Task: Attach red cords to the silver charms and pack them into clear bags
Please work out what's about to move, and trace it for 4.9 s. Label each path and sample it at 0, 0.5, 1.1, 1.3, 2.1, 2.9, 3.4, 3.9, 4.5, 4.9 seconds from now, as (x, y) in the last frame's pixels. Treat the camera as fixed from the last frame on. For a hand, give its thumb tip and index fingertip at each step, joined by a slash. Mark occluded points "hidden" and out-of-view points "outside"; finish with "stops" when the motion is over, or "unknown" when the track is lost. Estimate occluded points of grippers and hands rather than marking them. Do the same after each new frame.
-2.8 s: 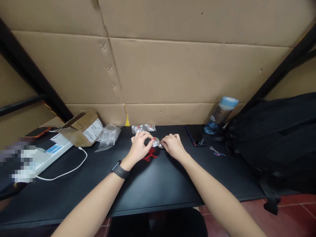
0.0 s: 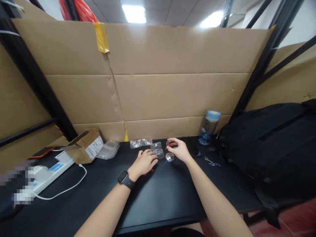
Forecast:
silver charm: (171, 144) (160, 153) (158, 154) (158, 155) hidden (153, 149) (152, 152) (151, 151) (160, 143) (156, 141)
clear plastic bag: (157, 150) (151, 148) (150, 148) (151, 149) (152, 152) (153, 148) (152, 151) (151, 150) (160, 143) (156, 141)
red cord: (168, 146) (163, 155) (159, 156) hidden hidden hidden hidden hidden hidden hidden
left hand: (157, 160)/(159, 160) (153, 161)/(160, 157) (153, 164)/(159, 161) (153, 165)/(159, 162) (153, 166)/(159, 164) (150, 153)/(151, 154) (148, 153)/(152, 153) (150, 155)/(150, 155) (148, 161)/(148, 160) (152, 178)/(152, 171)
right hand: (167, 148)/(167, 142) (162, 158)/(159, 153) (159, 159)/(159, 156) (163, 159)/(157, 157) (159, 150)/(160, 150) (160, 151)/(160, 152) (159, 153)/(156, 153) (158, 151)/(156, 152) (165, 142)/(166, 139) (164, 143)/(164, 139)

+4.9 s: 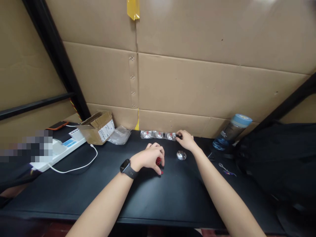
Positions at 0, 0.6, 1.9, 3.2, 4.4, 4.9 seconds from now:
silver charm: (181, 155) (182, 154) (172, 148) (172, 153) (174, 149) hidden
silver charm: hidden hidden hidden hidden (181, 155) (173, 146)
red cord: hidden (168, 155) (167, 148) (170, 155) hidden hidden
red cord: hidden hidden hidden hidden (164, 151) (169, 146)
left hand: (163, 174)/(163, 167) (168, 156)/(168, 155) (168, 148)/(169, 149) (170, 158)/(172, 153) (163, 150)/(162, 152) (169, 147)/(170, 147)
right hand: (177, 139)/(177, 135) (182, 160)/(179, 151) (169, 156)/(171, 143) (172, 156)/(173, 157) (183, 159)/(178, 153) (175, 152)/(174, 144)

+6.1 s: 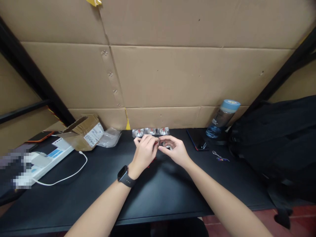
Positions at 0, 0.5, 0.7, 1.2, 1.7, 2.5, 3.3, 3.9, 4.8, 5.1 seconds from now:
silver charm: hidden hidden hidden hidden (152, 145) (158, 140) (159, 143) (162, 143) (164, 147) (165, 146)
silver charm: (160, 142) (161, 140) (161, 142) (165, 147) (168, 143) (162, 140) (161, 144) (162, 144) (164, 148) (165, 147)
clear plastic bag: hidden hidden hidden hidden hidden hidden hidden hidden (113, 135) (117, 124)
red cord: hidden (160, 141) (161, 143) (162, 148) (165, 143) (165, 139) (164, 139) (163, 140) hidden hidden
left hand: (156, 144)/(158, 143) (158, 143)/(159, 144) (159, 144)/(159, 145) (161, 151)/(163, 149) (156, 145)/(157, 146) (156, 140)/(156, 141) (158, 144)/(159, 144) (151, 146)/(152, 145) (114, 133)/(114, 134) (124, 128)/(125, 128)
right hand: (160, 148)/(160, 140) (162, 145)/(161, 142) (163, 144)/(162, 144) (165, 146)/(164, 147) (167, 145)/(166, 142) (164, 140)/(164, 139) (162, 143)/(160, 140) (162, 148)/(162, 145) (164, 153)/(161, 144) (165, 151)/(162, 143)

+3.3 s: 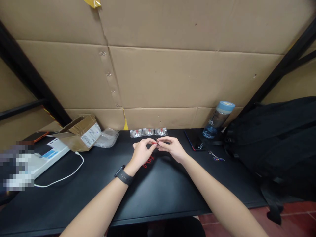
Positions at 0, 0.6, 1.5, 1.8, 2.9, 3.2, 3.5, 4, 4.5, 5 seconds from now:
silver charm: (157, 144) (159, 143) (162, 147) (162, 146) (164, 148) (163, 148) (159, 149) (159, 149) (159, 145) (158, 144)
clear plastic bag: hidden hidden (111, 135) (115, 124) (154, 143) (153, 143) (153, 143) (152, 144) (154, 143) (155, 144)
left hand: (156, 144)/(156, 144) (148, 146)/(150, 145) (112, 133)/(112, 134) (122, 129)/(123, 128) (157, 160)/(162, 156) (156, 160)/(160, 157) (156, 161)/(159, 159) (155, 162)/(159, 159) (152, 163)/(159, 158) (152, 161)/(158, 157)
right hand: (160, 143)/(158, 140) (159, 148)/(160, 145) (162, 153)/(159, 144) (163, 151)/(160, 143) (162, 153)/(163, 148) (160, 153)/(160, 149) (159, 153)/(158, 151) (159, 152)/(159, 150) (157, 149)/(158, 144) (160, 148)/(160, 145)

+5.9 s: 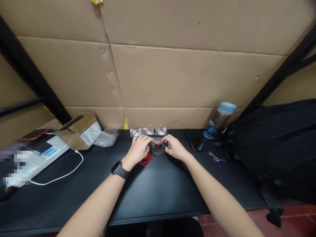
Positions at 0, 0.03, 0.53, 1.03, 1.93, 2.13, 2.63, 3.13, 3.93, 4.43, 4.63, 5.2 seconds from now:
silver charm: (158, 148) (158, 148) (159, 143) (158, 145) (160, 138) (174, 133) stops
clear plastic bag: (158, 145) (158, 146) (158, 142) (158, 144) (160, 139) (174, 133) stops
silver charm: hidden hidden hidden hidden (172, 149) (172, 149) (172, 149) (172, 149) (158, 143) (157, 143) (157, 142) (161, 146)
red cord: hidden hidden hidden hidden hidden hidden hidden (154, 155) (157, 149) (159, 144) (159, 142) (160, 147)
left hand: (147, 147)/(154, 143) (149, 148)/(154, 144) (153, 143)/(152, 143) (153, 144)/(155, 144) (153, 141)/(152, 144) (148, 140)/(149, 141) (152, 159)/(152, 155) (154, 153)/(153, 155) (156, 142)/(157, 143) (154, 143)/(156, 144) (155, 142)/(156, 143) (160, 149)/(162, 146)
right hand: (166, 147)/(162, 143) (165, 148)/(162, 144) (163, 143)/(164, 144) (163, 147)/(159, 145) (165, 139)/(164, 137) (178, 133)/(178, 131) (174, 138)/(172, 133) (173, 154)/(168, 147) (157, 150)/(158, 138) (157, 149)/(159, 139) (161, 142)/(161, 144) (162, 145)/(162, 147)

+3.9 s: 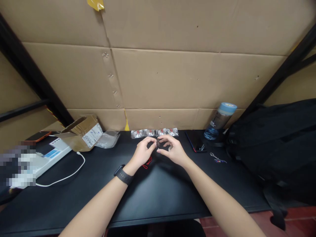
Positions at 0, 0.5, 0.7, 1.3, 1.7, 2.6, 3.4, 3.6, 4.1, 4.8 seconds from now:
silver charm: (159, 144) (158, 144) (158, 143) (162, 147) (162, 149) (163, 149) hidden hidden hidden hidden
silver charm: hidden hidden hidden hidden hidden (173, 149) (158, 146) (158, 145) (158, 144) (160, 148)
red cord: (157, 150) (159, 145) (160, 143) (161, 148) (164, 148) (165, 149) hidden hidden hidden hidden
red cord: hidden hidden hidden hidden hidden (152, 153) (156, 146) (156, 146) (157, 146) (159, 145)
left hand: (157, 143)/(158, 144) (155, 144)/(157, 145) (156, 144)/(156, 144) (161, 151)/(162, 147) (150, 153)/(151, 153) (153, 152)/(152, 152) (157, 146)/(157, 146) stops
right hand: (158, 151)/(158, 139) (158, 150)/(159, 140) (162, 144)/(161, 145) (163, 146)/(163, 148) (166, 151)/(165, 146) (174, 154)/(170, 147) (158, 152)/(158, 142) (157, 153)/(158, 142) (157, 152)/(161, 143) (161, 147)/(161, 150)

